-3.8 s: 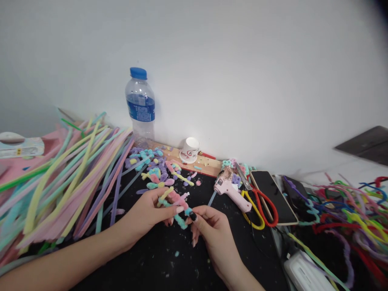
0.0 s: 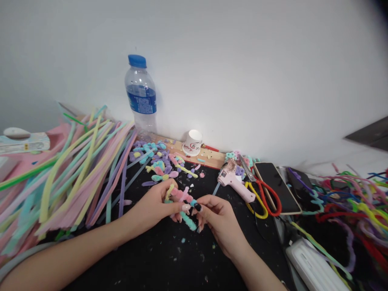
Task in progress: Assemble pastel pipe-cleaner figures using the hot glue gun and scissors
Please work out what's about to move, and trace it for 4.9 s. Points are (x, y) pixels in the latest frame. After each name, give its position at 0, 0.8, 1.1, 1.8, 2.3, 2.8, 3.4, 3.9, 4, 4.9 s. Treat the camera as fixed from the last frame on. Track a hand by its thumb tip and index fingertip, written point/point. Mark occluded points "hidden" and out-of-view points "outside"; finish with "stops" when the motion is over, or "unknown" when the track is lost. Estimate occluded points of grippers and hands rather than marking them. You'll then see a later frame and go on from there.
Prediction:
pastel pipe-cleaner figure: (181, 200) (181, 196) (181, 196) (180, 196) (180, 196) (181, 195) (181, 195) (180, 196) (180, 196) (186, 209)
left hand: (189, 204)/(176, 198) (186, 198)/(180, 191) (187, 198)/(179, 195) (189, 198)/(180, 196) (189, 199)/(179, 196) (188, 198)/(182, 195) (187, 198)/(183, 194) (187, 198)/(177, 195) (188, 197)/(176, 195) (191, 208)/(189, 204)
right hand: (197, 205)/(194, 207) (196, 205)/(194, 207) (196, 205)/(193, 209) (195, 206)/(194, 211) (195, 206)/(194, 212) (195, 206)/(194, 211) (196, 204)/(194, 211) (195, 205)/(193, 212) (196, 204)/(193, 210) (199, 205)/(199, 217)

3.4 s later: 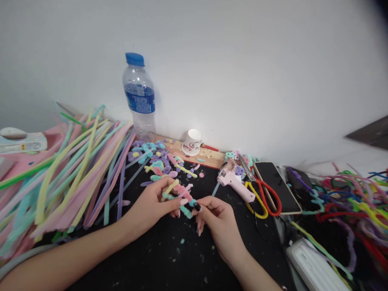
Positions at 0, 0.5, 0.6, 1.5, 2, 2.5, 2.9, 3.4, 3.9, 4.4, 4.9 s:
pastel pipe-cleaner figure: (180, 196) (179, 196) (179, 197) (185, 209) (185, 212) (192, 203) (194, 202) (202, 200) (190, 201) (190, 201) (187, 194)
left hand: (186, 198)/(182, 194) (186, 198)/(176, 195) (187, 197)/(175, 195) (190, 208)/(188, 204) (190, 210)/(189, 201) (187, 197)/(187, 195) (185, 193)/(185, 195) (172, 177)/(171, 192) (187, 200)/(182, 209) (186, 198)/(181, 208) (182, 191)/(179, 201)
right hand: (195, 204)/(193, 211) (194, 205)/(192, 212) (195, 204)/(192, 211) (199, 205)/(198, 218) (194, 209)/(193, 219) (200, 204)/(198, 211) (202, 200)/(202, 209) (210, 197)/(211, 205) (204, 199)/(200, 211) (206, 196)/(200, 210) (211, 193)/(201, 197)

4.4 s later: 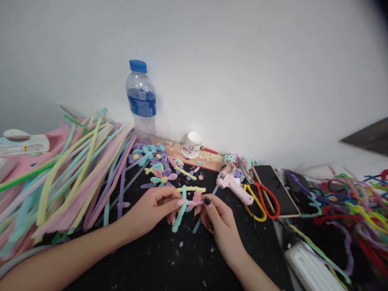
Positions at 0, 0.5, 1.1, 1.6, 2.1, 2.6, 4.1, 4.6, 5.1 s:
pastel pipe-cleaner figure: (190, 203) (187, 196) (183, 187) (180, 182) (176, 177) (175, 174) (174, 171) stops
pink hot glue gun: (229, 182) (229, 182) (229, 182) (229, 181) (240, 175) (223, 198) (217, 203) (217, 202) hidden
left hand: (185, 201)/(181, 210) (182, 194)/(178, 203) (181, 190)/(176, 195) (179, 185)/(182, 179) (174, 180)/(172, 182) (172, 178)/(170, 178) stops
right hand: (205, 198)/(199, 212) (210, 195)/(201, 199) (219, 195)/(224, 211) (234, 192)/(238, 176) (237, 183)/(242, 175) (213, 208)/(215, 206) (212, 209)/(216, 218) (211, 209)/(217, 217) unknown

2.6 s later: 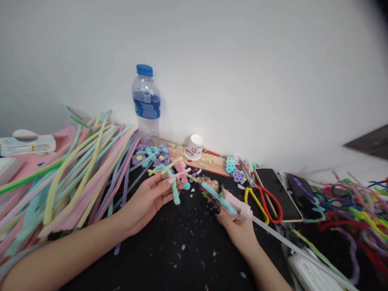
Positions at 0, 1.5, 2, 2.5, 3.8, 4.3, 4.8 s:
pink hot glue gun: (226, 200) (219, 206) (220, 205) hidden (220, 207) (220, 206) (224, 202)
right hand: (215, 211)/(217, 209) (214, 212)/(218, 221) (214, 211)/(219, 220) unknown

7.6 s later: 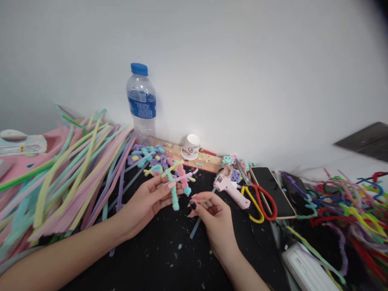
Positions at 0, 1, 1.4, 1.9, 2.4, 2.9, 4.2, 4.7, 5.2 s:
right hand: (194, 203)/(195, 198) (196, 201)/(195, 195) (196, 201)/(193, 197) (193, 203)/(189, 205) (194, 202)/(191, 204) (194, 202)/(191, 204) (197, 198)/(190, 201) stops

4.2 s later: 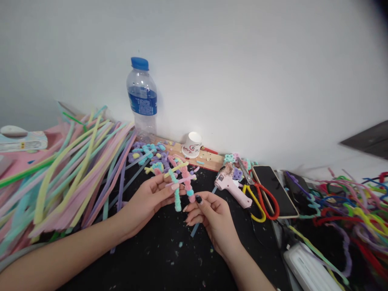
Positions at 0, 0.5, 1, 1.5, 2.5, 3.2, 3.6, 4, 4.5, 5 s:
pastel pipe-cleaner figure: (181, 182) (181, 181) (181, 181) (181, 181) (180, 182) (181, 182) (179, 183) (175, 187) stops
left hand: (178, 185)/(181, 181) (178, 184)/(181, 182) (179, 185)/(181, 182) (179, 186)/(179, 183) (177, 187)/(180, 181) (178, 187)/(181, 180) (181, 189)/(182, 179) (182, 195)/(179, 184) stops
right hand: (198, 196)/(191, 199) (193, 201)/(188, 200) (194, 199)/(190, 199) (194, 199)/(191, 199) (194, 199)/(191, 200) (194, 200)/(192, 201) (193, 200)/(191, 201) (189, 204)/(188, 205) stops

